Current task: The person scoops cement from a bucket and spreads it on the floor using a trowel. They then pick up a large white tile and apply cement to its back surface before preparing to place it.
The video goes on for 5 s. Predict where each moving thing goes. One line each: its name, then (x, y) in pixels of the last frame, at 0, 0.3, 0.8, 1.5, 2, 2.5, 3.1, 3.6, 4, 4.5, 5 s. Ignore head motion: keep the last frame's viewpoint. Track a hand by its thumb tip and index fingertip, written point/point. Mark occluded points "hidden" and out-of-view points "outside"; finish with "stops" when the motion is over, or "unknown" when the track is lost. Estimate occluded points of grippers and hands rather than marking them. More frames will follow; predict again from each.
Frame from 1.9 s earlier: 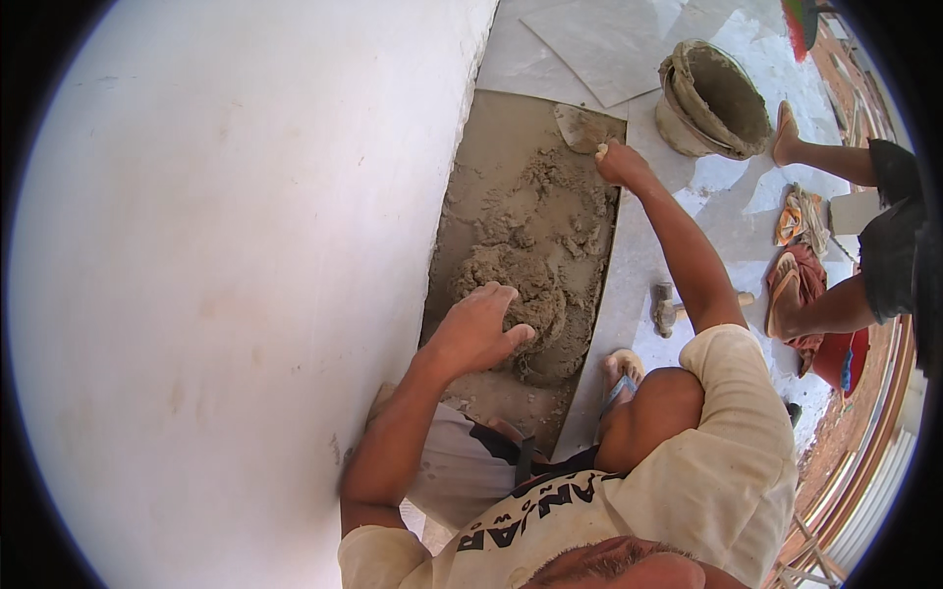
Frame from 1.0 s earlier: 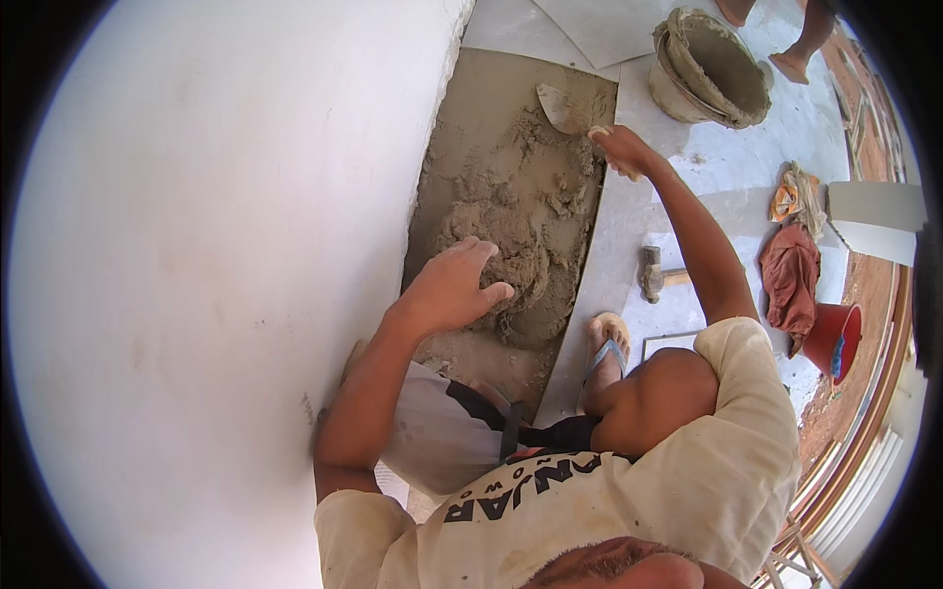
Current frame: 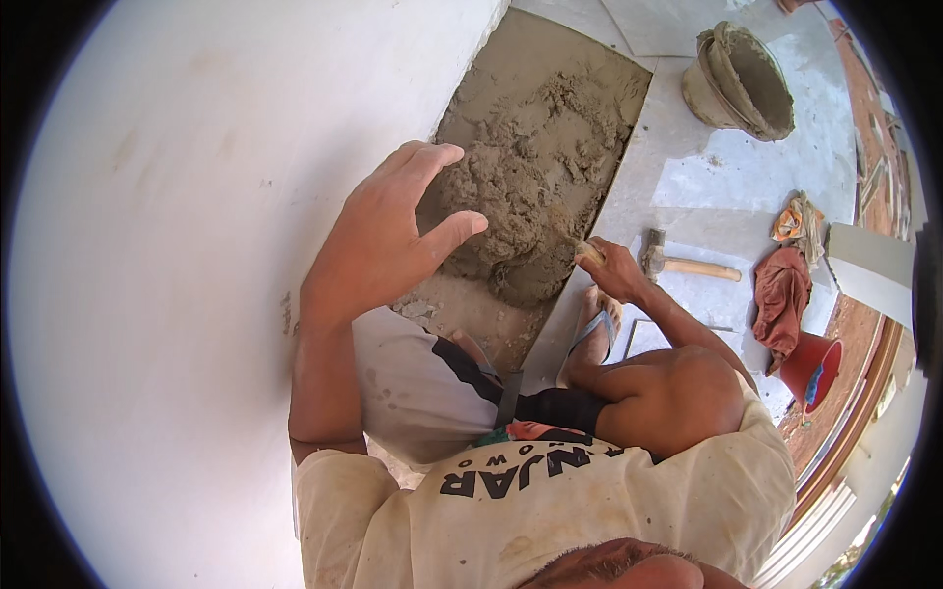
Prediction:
pointed metal trowel with wooden handle: (567, 240) (573, 222) (631, 177) (557, 241) (636, 178) (606, 208) (583, 204) (624, 181) (592, 233) (612, 185) (614, 145)
left hand: (475, 216)/(451, 152) (466, 239)/(442, 172) (484, 254)/(465, 183) (482, 252)/(465, 185) (486, 272)/(471, 200) (487, 271)/(472, 200) (481, 249)/(465, 186) (476, 251)/(463, 189) (496, 249)/(483, 186) (495, 250)/(486, 188) (486, 268)/(472, 201)
right hand: (581, 257)/(588, 246) (603, 253)/(602, 255) (612, 217)/(635, 207) (574, 266)/(573, 264) (602, 227)/(621, 216) (604, 241)/(613, 224) (595, 241)/(608, 230) (637, 204)/(634, 217) (616, 249)/(615, 265) (629, 213)/(640, 205) (630, 171)/(639, 172)

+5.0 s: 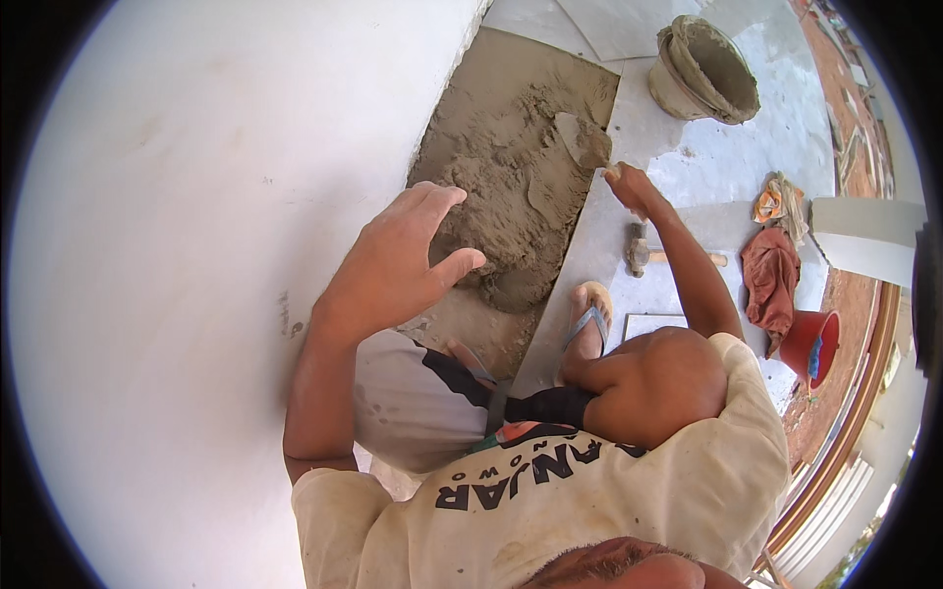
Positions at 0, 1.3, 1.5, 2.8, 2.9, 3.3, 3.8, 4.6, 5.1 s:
pointed metal trowel with wooden handle: (591, 150) (614, 135) (600, 138) (544, 224) (568, 183) (568, 155) (533, 194) (504, 145) (504, 139)
left hand: (472, 257)/(456, 197) (465, 261)/(448, 201) (469, 256)/(454, 198) (462, 261)/(448, 202) (462, 261)/(449, 202) (456, 254)/(443, 198) (457, 199)/(430, 145) (377, 360)/(350, 341) (364, 433)/(340, 428)
right hand: (609, 173)/(617, 174) (626, 145)/(619, 161) (605, 148)/(595, 161) (559, 240)/(554, 256) (580, 205)/(573, 221) (584, 165)/(582, 186) (559, 209)/(563, 224) (539, 163)/(536, 147) (539, 156)/(538, 140)

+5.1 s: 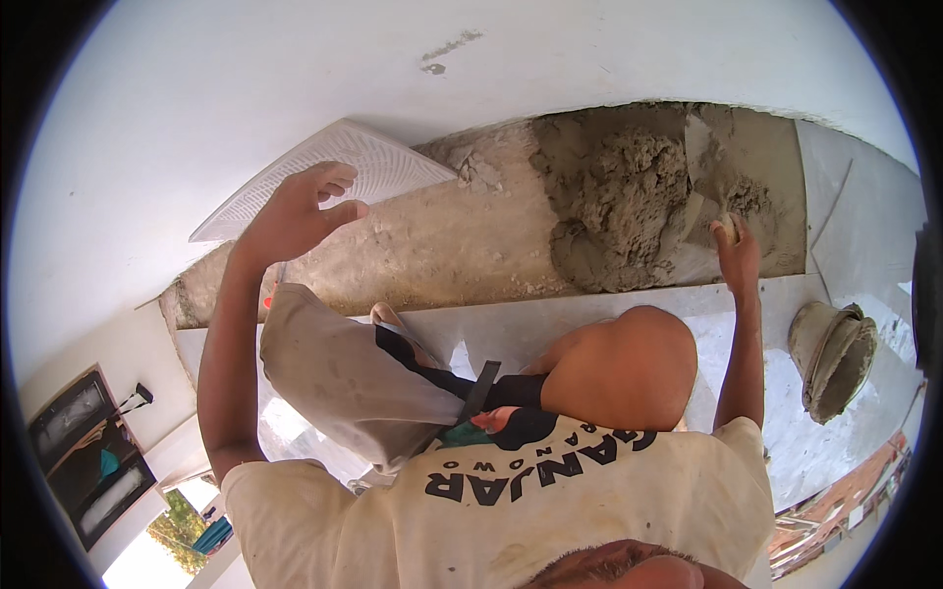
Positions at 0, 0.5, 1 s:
pointed metal trowel with wooden handle: (713, 180) (625, 223) (692, 179)
left hand: (365, 209)/(349, 181) (393, 160)/(401, 126) (179, 95)/(159, 92)
right hand: (716, 222)/(726, 214) (622, 251)/(639, 233) (686, 228)/(708, 210)

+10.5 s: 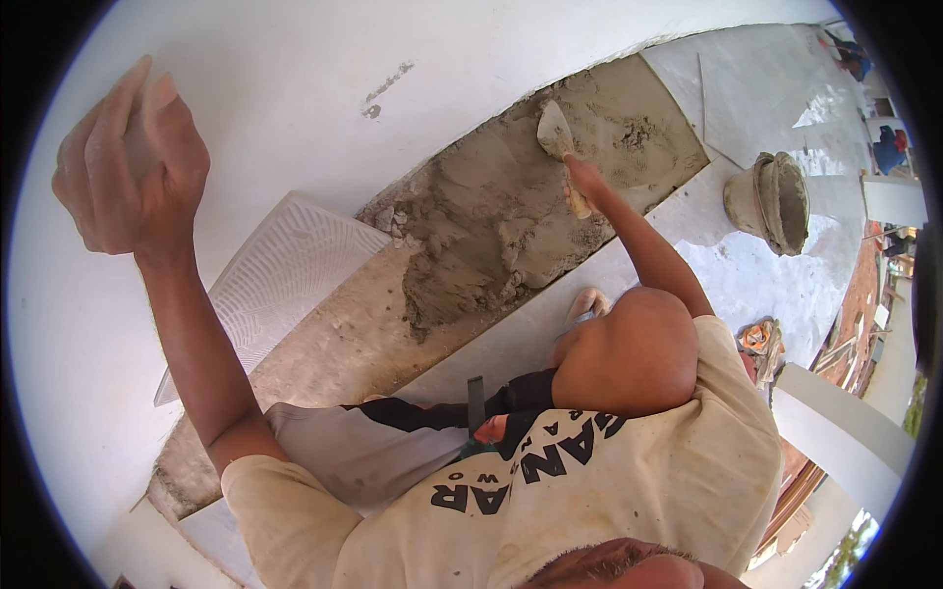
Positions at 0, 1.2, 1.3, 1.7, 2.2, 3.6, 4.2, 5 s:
pointed metal trowel with wooden handle: (560, 144) (534, 153) (524, 163) (482, 193) (588, 151) (611, 145) (643, 145) (646, 152)
left hand: (166, 81)/(145, 85) (164, 90)/(148, 88) (168, 85)/(152, 83) (171, 79)/(154, 80) (167, 85)/(155, 84) (164, 93)/(146, 97) (164, 92)/(148, 96) (149, 105)/(138, 103)
right hand: (567, 156)/(565, 174) (544, 164)/(551, 191) (535, 173)/(546, 201) (500, 206)/(519, 225) (597, 170)/(611, 172) (613, 163)/(625, 171) (639, 157)/(648, 166) (650, 167)/(659, 177)

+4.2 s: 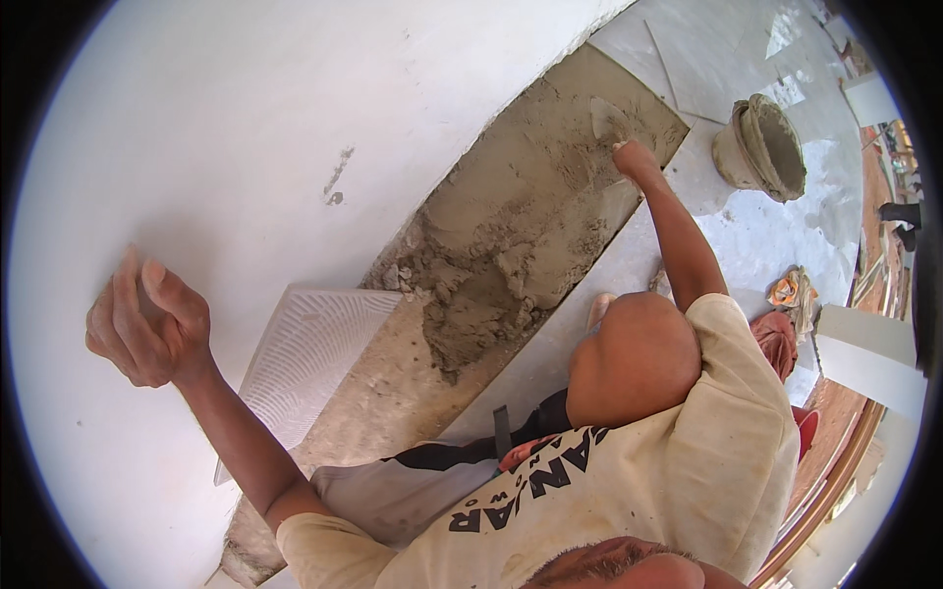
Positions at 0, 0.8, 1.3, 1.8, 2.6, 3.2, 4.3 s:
pointed metal trowel with wooden handle: (613, 133) (619, 138) (610, 145) (604, 185) (561, 295) (555, 302) (509, 232)
left hand: (143, 255)/(132, 260) (136, 267)/(126, 267) (135, 264)/(126, 267) (134, 261)/(121, 268) (130, 252)/(114, 264) (139, 235)/(122, 244) (152, 232)/(130, 239)
right hand: (612, 146)/(624, 152) (626, 152)/(639, 158) (624, 156)/(635, 174) (623, 197)/(631, 215) (582, 312)/(592, 318) (583, 313)/(591, 302) (541, 234)/(552, 224)

